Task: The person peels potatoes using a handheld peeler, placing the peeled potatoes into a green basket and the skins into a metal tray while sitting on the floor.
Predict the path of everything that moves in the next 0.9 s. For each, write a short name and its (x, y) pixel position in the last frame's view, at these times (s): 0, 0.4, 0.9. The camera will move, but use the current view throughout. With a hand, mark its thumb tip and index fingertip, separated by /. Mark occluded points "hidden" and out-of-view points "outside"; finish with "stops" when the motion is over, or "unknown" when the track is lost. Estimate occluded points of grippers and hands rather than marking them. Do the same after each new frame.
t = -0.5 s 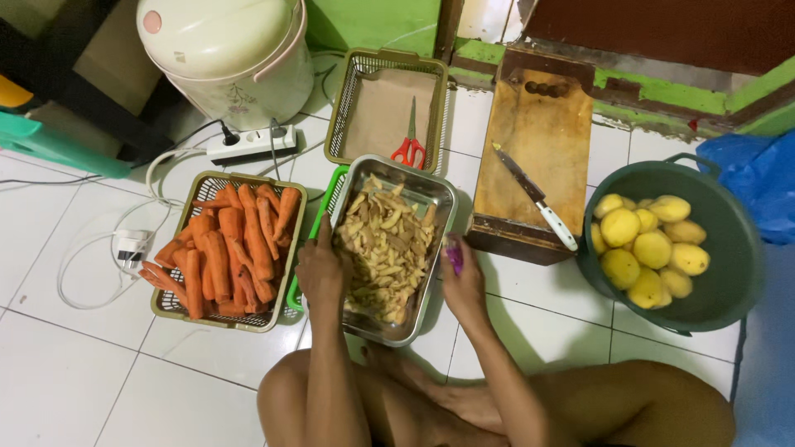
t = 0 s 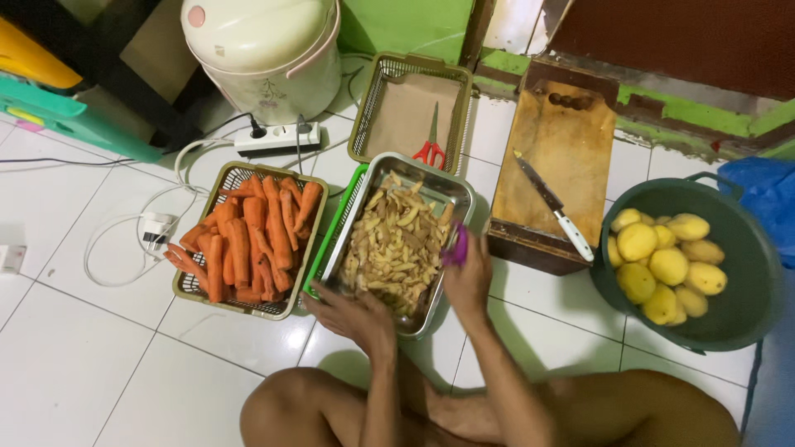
purple handheld peeler: (457, 246) (468, 154) (460, 143)
left hand: (356, 289)/(311, 281) (358, 293)/(353, 298) (361, 295)/(346, 289)
right hand: (443, 251)/(453, 229) (467, 163)/(459, 163) (443, 158)/(445, 143)

